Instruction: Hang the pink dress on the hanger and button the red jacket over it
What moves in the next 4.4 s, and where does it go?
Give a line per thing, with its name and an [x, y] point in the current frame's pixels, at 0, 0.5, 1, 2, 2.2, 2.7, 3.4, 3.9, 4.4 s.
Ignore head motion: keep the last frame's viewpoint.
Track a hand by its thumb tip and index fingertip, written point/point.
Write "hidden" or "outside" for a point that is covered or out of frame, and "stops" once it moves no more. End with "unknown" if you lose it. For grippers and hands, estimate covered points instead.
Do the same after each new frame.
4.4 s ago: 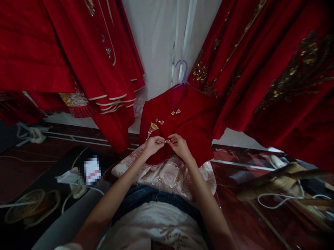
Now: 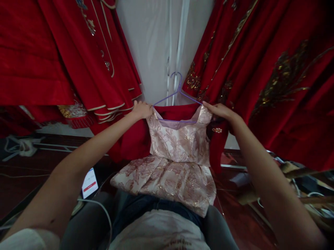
red jacket with flower buttons: [176, 114] [211, 165] [211, 165] hidden hidden hidden hidden hidden hidden
purple hanger: [177, 99] [177, 99] [177, 99] [175, 102] [174, 103] [172, 102] [174, 102] [174, 102] [175, 100]
left hand: [152, 108]/[150, 109] [151, 108]/[150, 111] [145, 128]/[142, 132] [174, 134]/[172, 134] [174, 135]/[172, 134] [170, 133]/[169, 133] [170, 133]/[168, 133] [171, 133]/[169, 134] [171, 121]/[172, 123]
right hand: [203, 104]/[208, 116] [207, 107]/[206, 108] [209, 127]/[212, 131] [225, 124]/[224, 126] [227, 122]/[226, 122] [227, 123]/[227, 124] [226, 120]/[227, 119] [224, 114]/[225, 113] [203, 106]/[203, 109]

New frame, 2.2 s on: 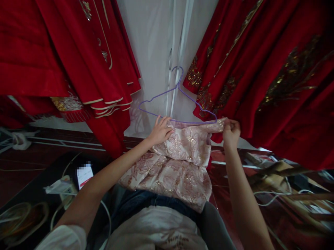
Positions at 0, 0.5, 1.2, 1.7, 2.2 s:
left hand: [173, 132]/[171, 131] [169, 130]/[168, 130] [169, 130]/[168, 129] [171, 130]/[169, 130] [171, 117]/[172, 120]
right hand: [228, 120]/[226, 121] [228, 121]/[228, 122] [228, 118]/[229, 117] [227, 112]/[227, 111] [205, 103]/[205, 106]

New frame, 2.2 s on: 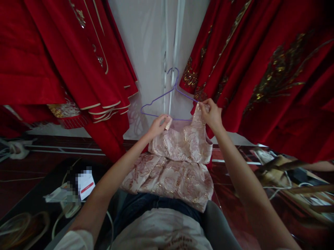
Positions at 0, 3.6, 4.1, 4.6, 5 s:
red jacket with flower buttons: hidden hidden [176, 108] [170, 106] [169, 108]
pink brocade dress: [174, 161] [171, 153] stops
right hand: [201, 103]/[201, 106] [200, 102]/[203, 108] [183, 102]/[183, 101] [180, 108]/[179, 105] [181, 110]/[183, 107]

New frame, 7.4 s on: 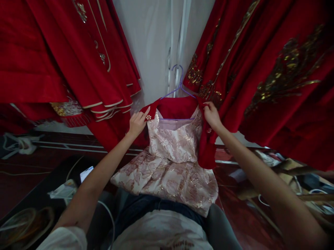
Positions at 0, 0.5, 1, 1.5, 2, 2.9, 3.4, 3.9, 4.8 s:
red jacket with flower buttons: [177, 110] [175, 119] stops
left hand: [147, 118]/[149, 109] [172, 122]/[176, 116] [172, 120]/[174, 115] [173, 122]/[173, 116] [174, 122]/[174, 118] [176, 120]/[176, 118] stops
right hand: [205, 108]/[203, 105] [180, 117]/[179, 115] [178, 121]/[179, 118] [175, 124]/[177, 116] [179, 120]/[176, 114] [178, 119]/[179, 115] stops

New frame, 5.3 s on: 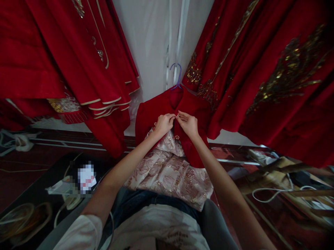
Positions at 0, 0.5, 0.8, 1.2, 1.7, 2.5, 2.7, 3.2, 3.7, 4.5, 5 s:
left hand: [174, 118]/[177, 116] [175, 118]/[176, 116] [175, 117]/[175, 114] [174, 117]/[177, 114] [174, 117]/[178, 115] [164, 121]/[177, 126] [161, 127]/[167, 131] [161, 131]/[154, 125] [159, 127]/[156, 125] [154, 128]/[157, 124] [155, 128]/[156, 124]
right hand: [176, 117]/[177, 111] [176, 116]/[177, 111] [176, 116]/[177, 112] [177, 116]/[178, 111] [176, 115]/[177, 111] [177, 136]/[176, 128] [171, 136]/[173, 132] [163, 132]/[165, 128] [162, 128]/[164, 124] stops

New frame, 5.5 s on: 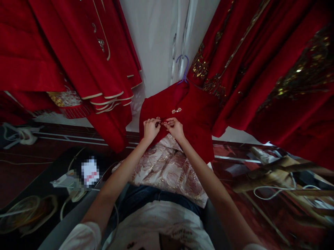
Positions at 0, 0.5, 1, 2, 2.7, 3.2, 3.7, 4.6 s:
left hand: [159, 124]/[161, 122] [159, 125]/[160, 121] [159, 122]/[159, 120] [152, 137]/[153, 137] [169, 155]/[172, 151] [159, 145]/[153, 138] [159, 142]/[158, 139] [159, 141]/[159, 139]
right hand: [165, 124]/[167, 121] [163, 123]/[164, 120] [162, 121]/[162, 119] [174, 144]/[175, 140] [179, 146]/[177, 141] [171, 145]/[171, 139] [164, 142]/[166, 136] [163, 140]/[163, 137]

